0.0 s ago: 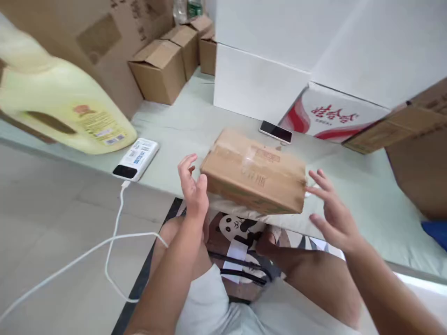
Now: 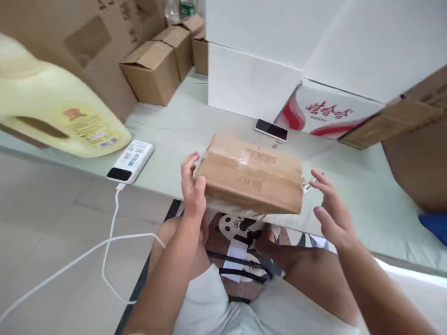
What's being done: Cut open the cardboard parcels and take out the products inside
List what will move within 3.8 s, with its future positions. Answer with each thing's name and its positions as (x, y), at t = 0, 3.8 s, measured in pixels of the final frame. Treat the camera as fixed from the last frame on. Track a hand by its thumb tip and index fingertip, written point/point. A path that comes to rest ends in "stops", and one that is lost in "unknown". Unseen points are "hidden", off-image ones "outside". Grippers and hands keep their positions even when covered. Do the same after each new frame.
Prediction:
cardboard box with green print: (251, 174) (333, 201)
white utility knife: (307, 187) (410, 222)
left hand: (199, 177)/(195, 157) (299, 190)/(288, 174)
right hand: (304, 204)/(299, 184) (399, 209)/(377, 217)

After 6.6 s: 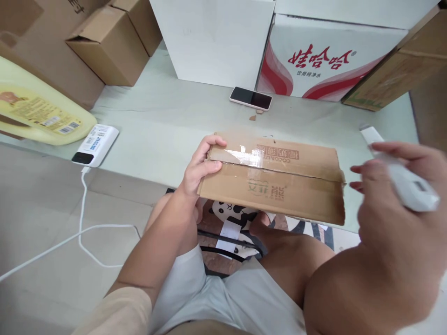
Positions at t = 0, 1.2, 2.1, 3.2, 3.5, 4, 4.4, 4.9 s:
cardboard box with green print: (273, 177) (239, 145) (296, 175) hidden (445, 179) hidden hidden hidden
white utility knife: (398, 170) (297, 167) stops
light blue product box: hidden (231, 153) (231, 153) (272, 179) (282, 186) (304, 167) (309, 171) (259, 147)
left hand: (224, 163)/(222, 147) (151, 153)/(155, 162) (244, 167)/(244, 153) unknown
right hand: (387, 174)/(374, 152) (300, 155)/(296, 155) (293, 185)/(285, 197) outside/(357, 214) outside/(360, 215) outside/(376, 221) outside/(375, 227) outside/(399, 225)

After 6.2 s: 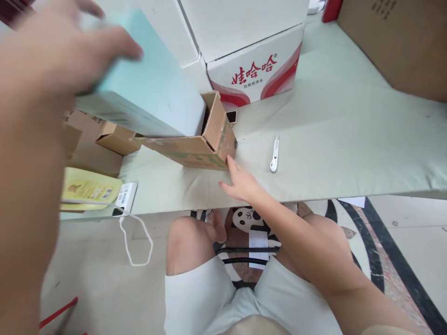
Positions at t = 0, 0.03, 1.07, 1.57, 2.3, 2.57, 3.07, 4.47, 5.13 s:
cardboard box with green print: (199, 141) (198, 142) (171, 129) (171, 129) (171, 129) (171, 129) (171, 129) (168, 136) (293, 46)
light blue product box: hidden hidden (235, 173) (258, 113) (280, 89) (325, 112) hidden (259, 74) (259, 74)
right hand: (221, 182)/(227, 156) (219, 182)/(226, 156) (259, 199)/(270, 147) (283, 140)/(278, 122) (296, 132)/(305, 110) (354, 122)/(349, 123) unknown

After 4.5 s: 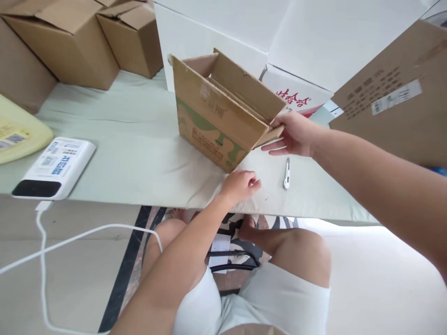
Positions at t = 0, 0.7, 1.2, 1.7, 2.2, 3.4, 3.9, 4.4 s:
cardboard box with green print: (222, 112) (394, 121) (368, 138) (344, 114) (338, 112) stops
small plain cardboard box: (66, 42) (66, 42) (66, 42) (66, 42) (66, 42) (66, 45) (168, 110) (254, 158)
left hand: (258, 182)/(252, 188) (253, 195)/(250, 201) (258, 187)/(252, 193) (260, 187)/(252, 189) (261, 190)/(253, 192) (205, 182)/(187, 183) (140, 153)/(143, 161) (226, 146)/(222, 132)
right hand: (264, 127)/(261, 129) (416, 183)/(421, 176) (383, 161)/(391, 156) (365, 139)/(364, 135) (323, 120)/(308, 125) (24, 49)/(55, 43) (191, 129)/(184, 114) (284, 169)/(284, 156)

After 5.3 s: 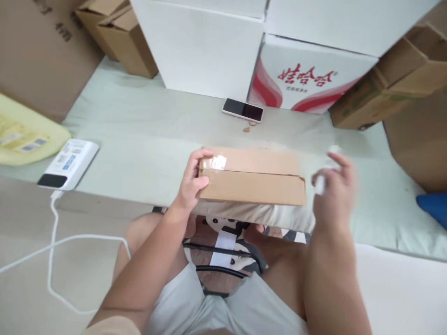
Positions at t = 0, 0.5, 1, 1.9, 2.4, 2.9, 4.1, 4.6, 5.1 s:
white utility knife: (326, 170) (305, 194) (300, 201) (291, 213) (288, 217) (294, 212) (291, 213) (299, 210) (386, 221)
small plain cardboard box: (251, 177) (232, 182) (229, 182) (227, 181) (227, 181) (226, 179) (225, 179) (224, 179) (250, 193)
left hand: (210, 180)/(210, 156) (223, 198)/(223, 176) (221, 197)/(223, 176) (222, 199)/(222, 177) (222, 198)/(222, 176) (222, 197)/(222, 176) (222, 198)/(222, 175) (222, 198)/(223, 175) (220, 187)/(223, 166)
right hand: (311, 171)/(311, 154) (288, 202)/(281, 182) unknown

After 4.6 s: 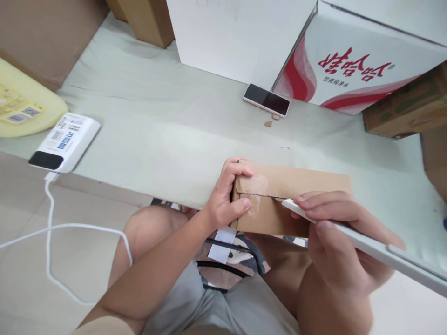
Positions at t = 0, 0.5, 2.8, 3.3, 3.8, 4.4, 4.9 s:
white utility knife: (363, 242) outside (318, 174) stops
small plain cardboard box: (292, 200) (302, 200) (302, 213) (286, 198) (264, 131) (219, 70) (219, 70)
yellow snack box: hidden hidden (305, 216) (365, 175) hidden (259, 184) (378, 145)
left hand: (253, 208)/(251, 178) (252, 194)/(253, 167) (283, 219)/(286, 205) (392, 182)/(360, 139) unknown
right hand: (318, 220)/(303, 221) (354, 212)/(348, 201) (432, 306)/(369, 260) (349, 249)/(368, 237) (289, 176)/(323, 152) (282, 239)/(282, 187) (428, 186)/(396, 153)

